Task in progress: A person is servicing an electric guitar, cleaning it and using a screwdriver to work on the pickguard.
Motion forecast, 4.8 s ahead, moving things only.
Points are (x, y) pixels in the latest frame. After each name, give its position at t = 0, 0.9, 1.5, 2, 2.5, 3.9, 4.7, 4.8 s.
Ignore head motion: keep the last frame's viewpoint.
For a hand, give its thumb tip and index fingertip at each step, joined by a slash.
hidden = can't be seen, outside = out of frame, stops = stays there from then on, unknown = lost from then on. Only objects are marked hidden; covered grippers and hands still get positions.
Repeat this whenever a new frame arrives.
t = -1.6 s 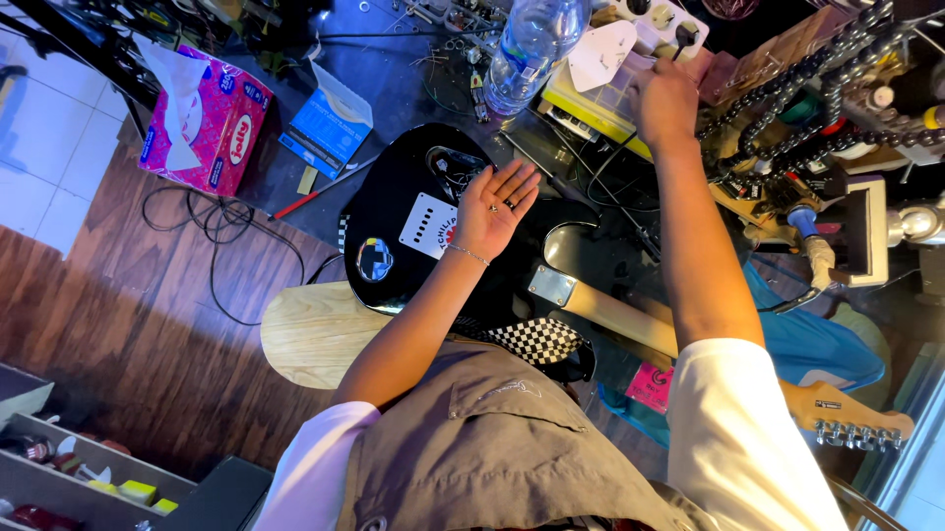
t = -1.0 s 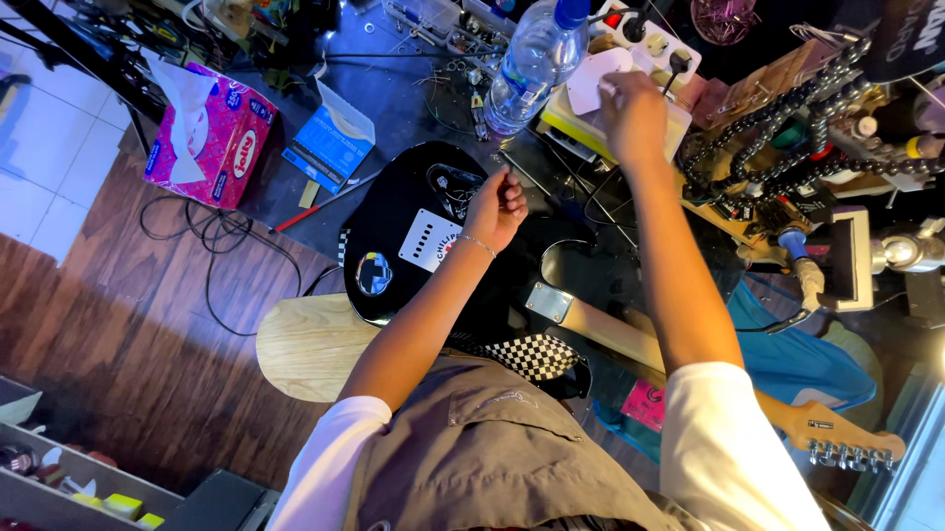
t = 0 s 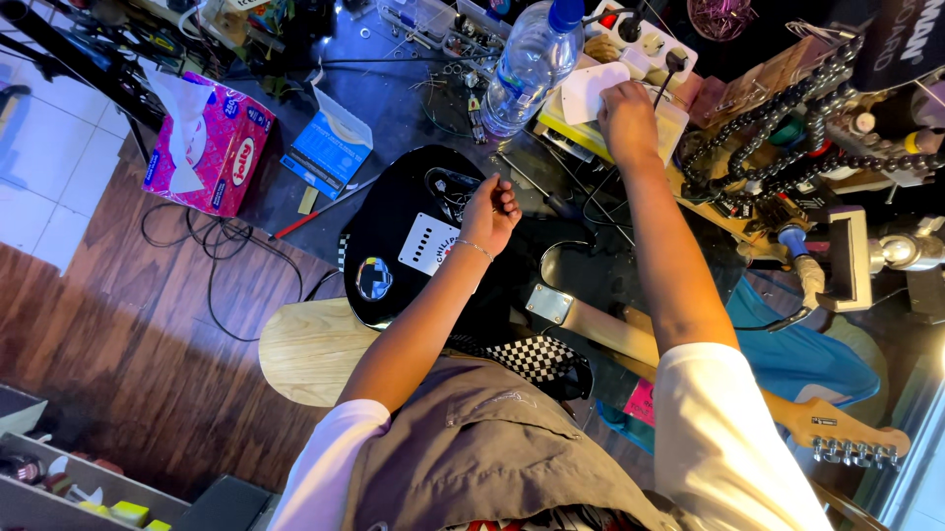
white cavity cover plate: (592, 91) (592, 91) (592, 91) (592, 91) (592, 91) (491, 213) (454, 291) (457, 288)
left hand: (499, 175)/(506, 189) (538, 162)/(562, 168) (503, 167)/(510, 182) (493, 159)/(528, 151) (493, 233)/(512, 223) (415, 289)/(430, 306) (440, 287)/(431, 314) (443, 284)/(435, 310)
right hand: (608, 110)/(606, 101) (547, 190)/(541, 182) (631, 111)/(626, 102) (528, 179)/(530, 173) (504, 255)/(502, 248) (509, 263)/(501, 240) (474, 304)/(479, 271) (463, 319)/(474, 267)

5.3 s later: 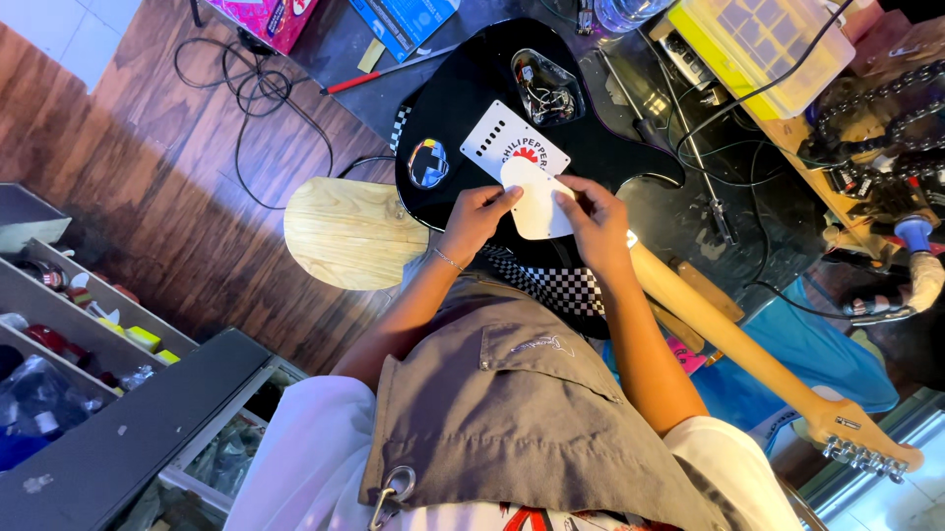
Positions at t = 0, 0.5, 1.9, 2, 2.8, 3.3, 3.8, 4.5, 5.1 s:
white cavity cover plate: (537, 198) (538, 187) (578, 70) (552, 83) (539, 83) (547, 85) (550, 86) stops
left hand: (521, 187)/(500, 218) (519, 183)/(503, 214) (492, 132)/(505, 139) (493, 132)/(506, 139) (535, 101)/(533, 80) (540, 101)/(534, 78) (543, 102)/(537, 81) (543, 102)/(538, 78) (528, 155)/(544, 150)
right hand: (557, 195)/(560, 179) (528, 223)/(570, 160) (562, 109)/(589, 69) (545, 120)/(565, 78) (549, 117)/(542, 86) (595, 131)/(583, 112) (606, 129)/(584, 98) (613, 143)/(595, 118) (621, 196)/(616, 177)

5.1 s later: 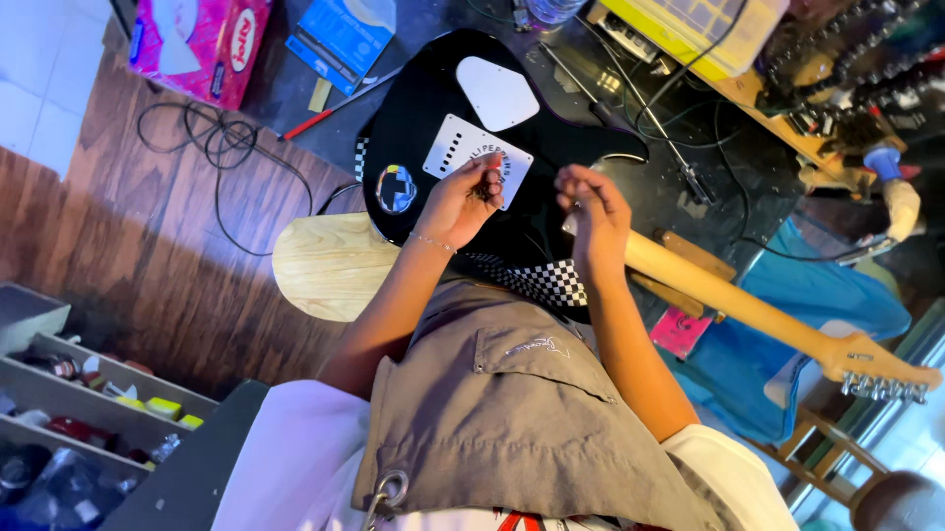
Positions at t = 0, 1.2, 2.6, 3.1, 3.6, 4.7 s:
handful of small screws: (481, 189) (381, 481) outside hidden hidden hidden
left hand: (484, 162)/(499, 154) (363, 482)/(336, 465) outside outside outside outside
right hand: (579, 185)/(571, 168) (370, 455)/(365, 466) outside outside outside outside

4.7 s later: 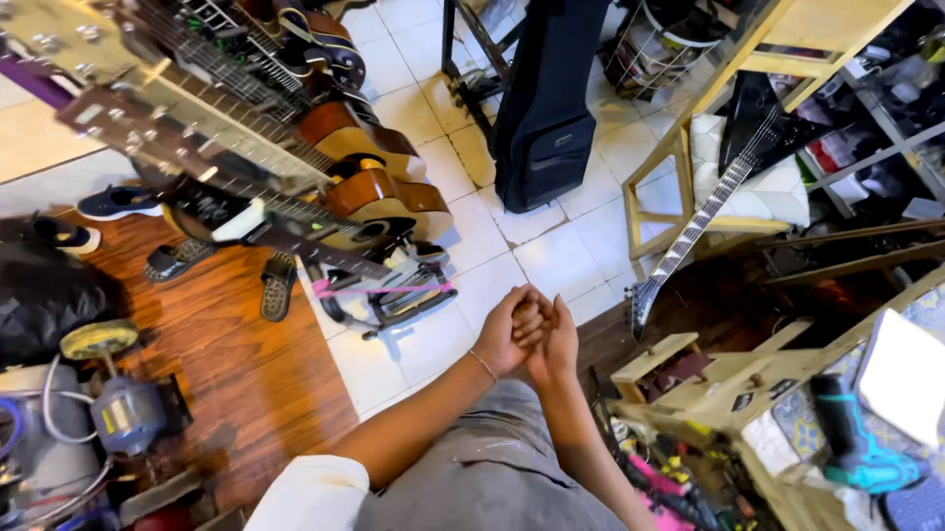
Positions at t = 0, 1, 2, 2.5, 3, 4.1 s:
left hand: (528, 293)/(536, 304) (593, 45)/(585, 51) (772, 128)/(791, 128) (826, 264)/(838, 284) (733, 315)/(724, 322) (594, 498)/(589, 501)
right hand: (561, 306)/(538, 294) (663, 26)/(654, 36) (777, 143)/(774, 129) (771, 304)/(766, 289) (708, 353)/(700, 337) (657, 491)/(635, 459)

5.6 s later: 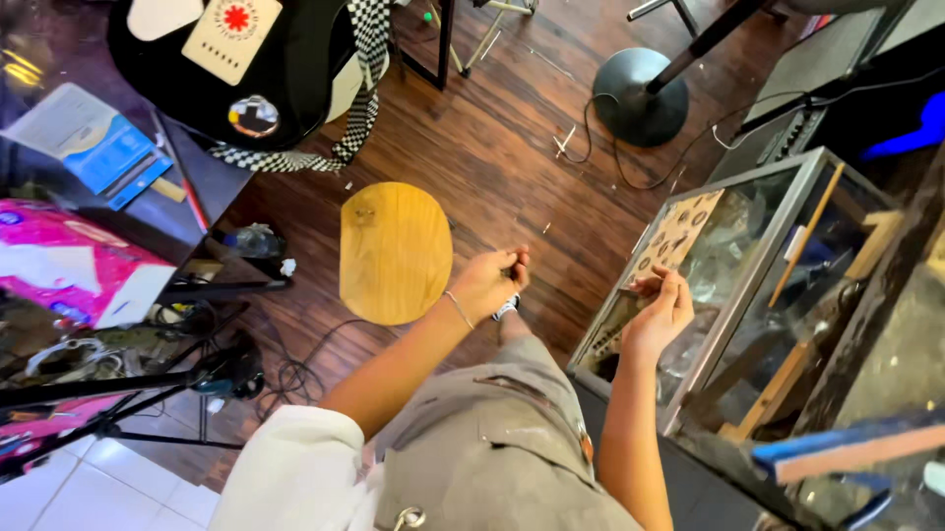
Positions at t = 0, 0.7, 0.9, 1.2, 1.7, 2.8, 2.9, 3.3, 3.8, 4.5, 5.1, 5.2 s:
left hand: (515, 246)/(524, 245) outside outside outside outside outside outside outside outside/(232, 6) outside outside outside
right hand: (671, 267)/(654, 261) outside outside outside outside outside outside outside outside outside outside outside

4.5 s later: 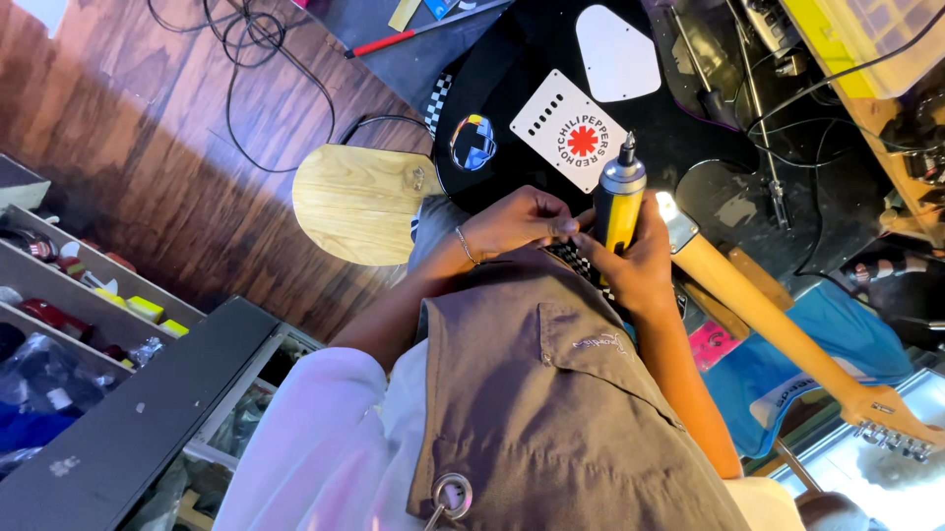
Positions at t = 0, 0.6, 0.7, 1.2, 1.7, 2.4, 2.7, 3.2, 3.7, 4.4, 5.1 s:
yellow and black electric screwdriver: (619, 204) (659, 206) (660, 203) (640, 168) (645, 173) (621, 163) (614, 160) (622, 160) (653, 218) (634, 228) (631, 220)
left hand: (580, 226)/(568, 236) (601, 222)/(605, 220) (601, 219)/(608, 214) (588, 195)/(600, 186) (590, 192)/(598, 188) (582, 182)/(586, 177) (582, 183)/(581, 187) (576, 184)/(584, 184) (584, 188)/(591, 181) (587, 194)/(592, 181) (586, 193)/(590, 188)
right hand: (570, 238)/(609, 195) (605, 230)/(644, 208) (607, 228)/(646, 207) (606, 195)/(642, 169) (603, 197)/(635, 180) (596, 189)/(628, 170) (589, 187)/(627, 167) (592, 188)/(628, 172) (634, 215)/(647, 214) (644, 255)/(648, 228) (643, 251)/(649, 240)

